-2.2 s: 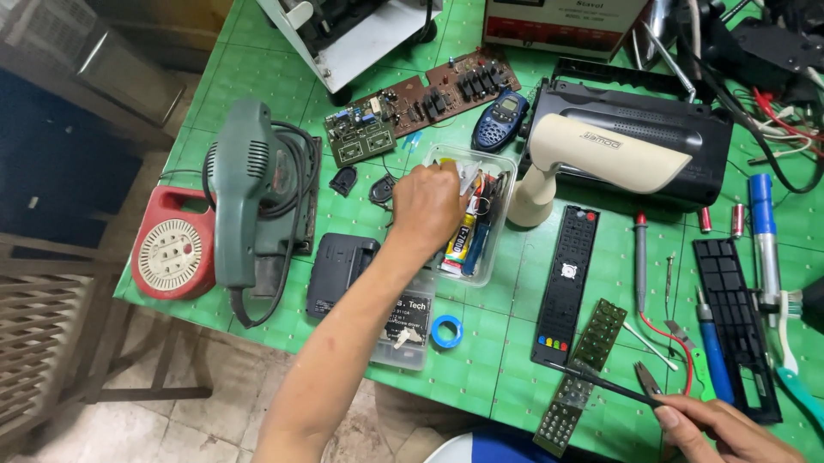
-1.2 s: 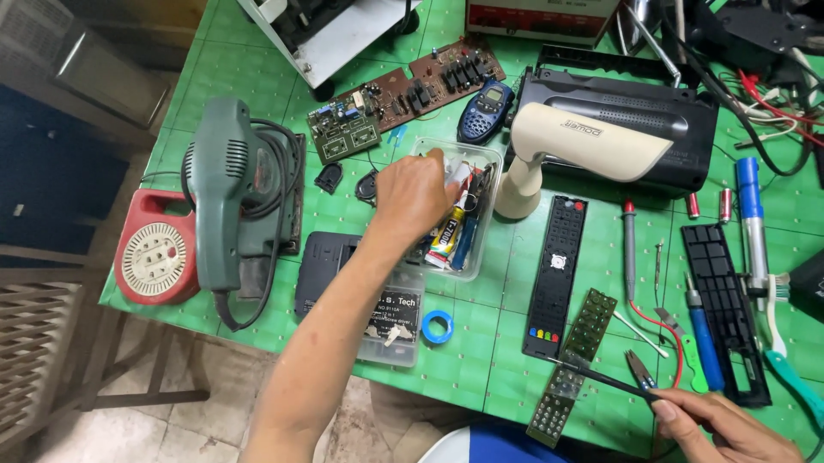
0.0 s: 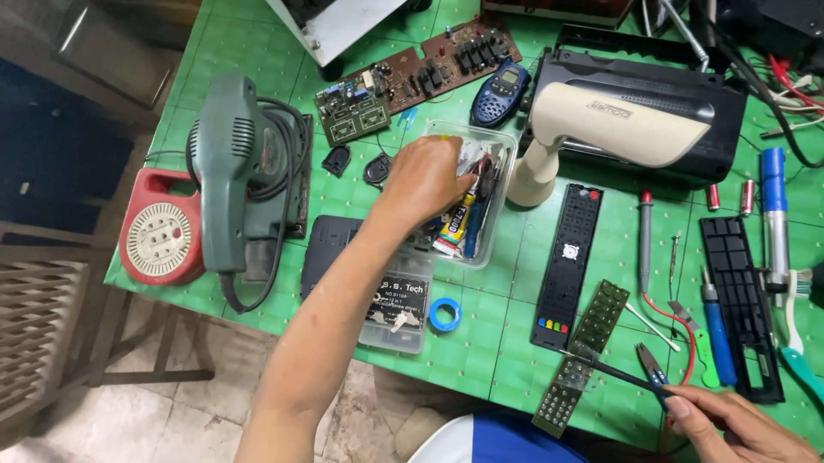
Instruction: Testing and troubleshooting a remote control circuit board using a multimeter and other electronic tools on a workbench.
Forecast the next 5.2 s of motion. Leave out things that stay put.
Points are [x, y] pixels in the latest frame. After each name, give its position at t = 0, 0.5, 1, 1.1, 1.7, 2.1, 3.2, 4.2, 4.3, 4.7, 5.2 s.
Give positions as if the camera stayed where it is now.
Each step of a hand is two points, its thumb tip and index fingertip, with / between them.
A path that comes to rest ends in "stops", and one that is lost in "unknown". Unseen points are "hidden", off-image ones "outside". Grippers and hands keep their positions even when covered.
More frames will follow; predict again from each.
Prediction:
crumpled white plastic packet: [470, 156] [453, 164] [453, 164] [453, 164] [453, 164] [453, 164] [453, 164] [453, 164] [453, 164] [453, 164] [460, 145]
left hand: [473, 183]/[449, 176] [417, 235]/[406, 224] [434, 351]/[387, 320] [428, 347]/[387, 314] [390, 350]/[365, 315] [379, 352]/[361, 316] [374, 353]/[358, 316] [423, 345]/[385, 317] [426, 344]/[395, 318] [493, 220]/[463, 211] [448, 170]/[464, 187]
right hand: [669, 393]/[664, 382] [683, 399]/[677, 388] [689, 392]/[685, 375] [689, 394]/[684, 376] [689, 398]/[685, 382] [686, 397]/[681, 385] [684, 397]/[681, 384] [679, 400]/[676, 384] [676, 400]/[671, 385] [669, 402]/[666, 387] [690, 402]/[683, 383]

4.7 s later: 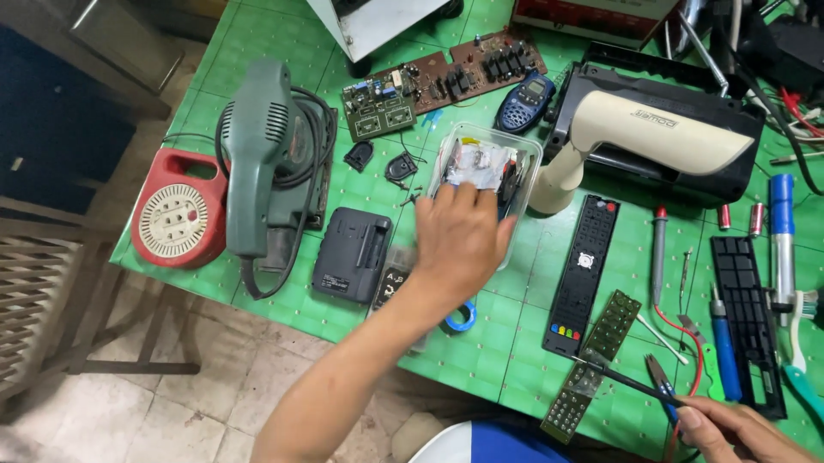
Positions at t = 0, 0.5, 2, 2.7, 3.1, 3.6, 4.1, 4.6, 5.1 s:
black multimeter probe with lead: [631, 382] [637, 384] [635, 378] [632, 378] [634, 381] [647, 380] [647, 384] [639, 377] [684, 366]
crumpled white plastic packet: [476, 165] [486, 147] [485, 154] [493, 168] [496, 169] [500, 170] [492, 170] [497, 158] [485, 168]
left hand: [515, 223]/[487, 211] [470, 172]/[484, 190] [489, 182]/[461, 183] [465, 176]/[474, 141] [484, 194]/[478, 153] [489, 186]/[485, 159] [488, 171]/[475, 156] [497, 179]/[496, 168] [662, 408]/[659, 378]
right hand: [678, 411]/[674, 397] [696, 413]/[689, 395] [686, 403]/[683, 392] [684, 405]/[677, 395] [687, 411]/[678, 399] [699, 401]/[694, 396] [703, 407]/[698, 396] [689, 406]/[681, 392] [719, 399]/[713, 381]

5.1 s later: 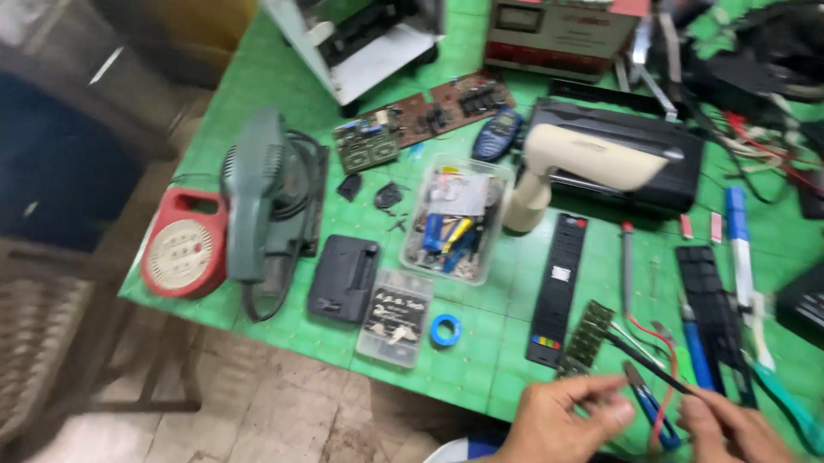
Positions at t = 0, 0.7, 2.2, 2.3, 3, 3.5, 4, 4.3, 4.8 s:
black multimeter probe with lead: [657, 370] [630, 368] [653, 407] [647, 408] [648, 406] [642, 408] [642, 416] [637, 413] [631, 416]
left hand: [626, 407]/[625, 379] [634, 379]/[624, 386] [655, 413]/[661, 414] [649, 415]/[661, 412] [660, 413]/[666, 408] [661, 414]/[682, 405] [671, 421]/[683, 412] [669, 415]/[682, 400] [662, 420]/[675, 408]
right hand: [690, 400]/[685, 384] [679, 412]/[685, 394] [684, 422]/[689, 408] [681, 424]/[702, 423] [703, 424]/[686, 412] [689, 418]/[691, 400] [692, 415]/[690, 397] [685, 428]/[684, 394] [674, 428]/[676, 401]

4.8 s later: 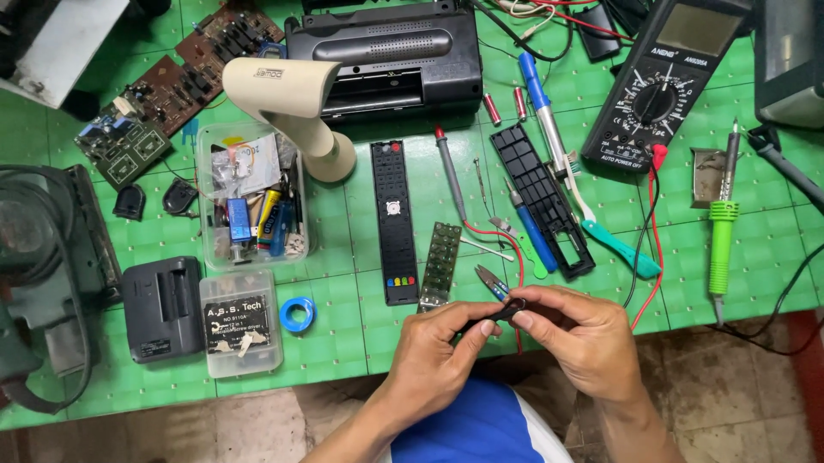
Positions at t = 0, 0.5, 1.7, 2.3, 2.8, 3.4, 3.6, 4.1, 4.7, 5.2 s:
black multimeter probe with lead: [474, 327] [483, 324] [474, 306] [474, 341] [478, 350] [479, 351] [479, 350] [490, 346] stops
left hand: [491, 323]/[502, 305] [507, 324]/[510, 309] [488, 306]/[491, 297] [483, 343]/[485, 347] [486, 353]/[482, 363] [488, 351]/[485, 358] [485, 350]/[491, 346] [497, 355]/[487, 351] [493, 354]/[491, 346] [493, 356]/[494, 345]
right hand: [516, 318]/[515, 292] [525, 317]/[519, 293] [521, 333]/[518, 284] [506, 358]/[496, 325] [506, 364]/[501, 341] [506, 362]/[495, 337] [504, 357]/[496, 338] [511, 352]/[501, 334] [514, 357]/[506, 323] [510, 352]/[502, 330]

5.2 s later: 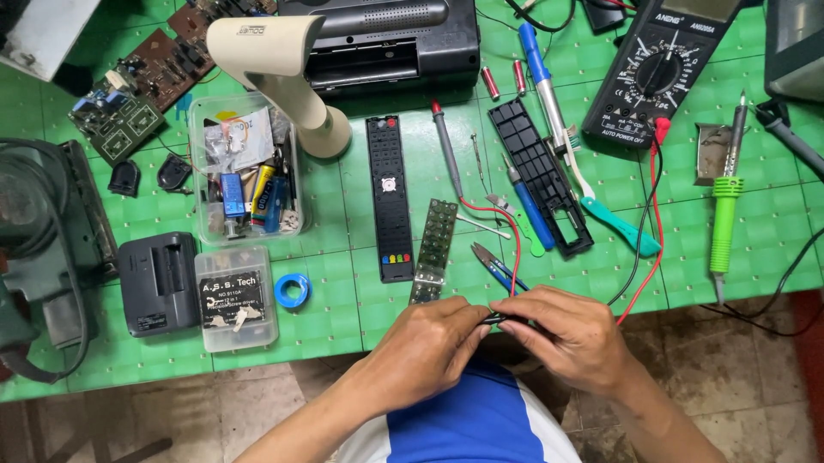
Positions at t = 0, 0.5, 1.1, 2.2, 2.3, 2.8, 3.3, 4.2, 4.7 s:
black multimeter probe with lead: [488, 319] [485, 322] [491, 327] [501, 331] [505, 330] [514, 360] [501, 368] [481, 362] [477, 364]
left hand: [485, 331]/[487, 321] [486, 328]/[493, 345] [489, 334]/[499, 350] [499, 338]/[501, 331] [501, 342]/[511, 331] [501, 367]/[520, 362] [498, 368]/[513, 358] [485, 361]/[503, 342] [476, 366]/[490, 345]
right hand: [503, 327]/[494, 305] [507, 325]/[495, 304] [511, 320]/[509, 319] [512, 336]/[512, 317] [507, 350]/[513, 319] [545, 349]/[506, 334] [523, 356]/[521, 356] [518, 338]/[512, 332] [506, 346]/[503, 345]

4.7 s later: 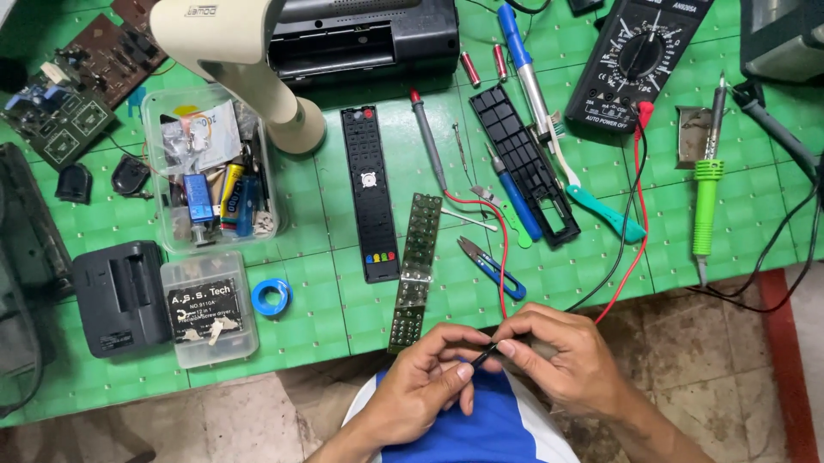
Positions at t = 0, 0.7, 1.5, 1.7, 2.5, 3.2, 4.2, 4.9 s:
black multimeter probe with lead: [474, 364] [463, 368] [426, 351] [404, 355] [357, 366] [357, 355] stops
small blue rectangular component: [198, 197] [198, 197] [198, 197] [198, 197] [198, 197] [198, 197] [198, 197] [220, 190]
left hand: [472, 366]/[486, 343] [472, 362]/[483, 339] [435, 350]/[447, 333] [419, 347]/[434, 329] [376, 336]/[391, 320] [374, 328]/[390, 313] stops
right hand: [503, 344]/[499, 343] [499, 332]/[487, 327] [452, 333]/[446, 325] [440, 336]/[431, 316] [300, 218]/[289, 219] [279, 202]/[278, 206] [275, 173]/[262, 183] [263, 170]/[250, 180]

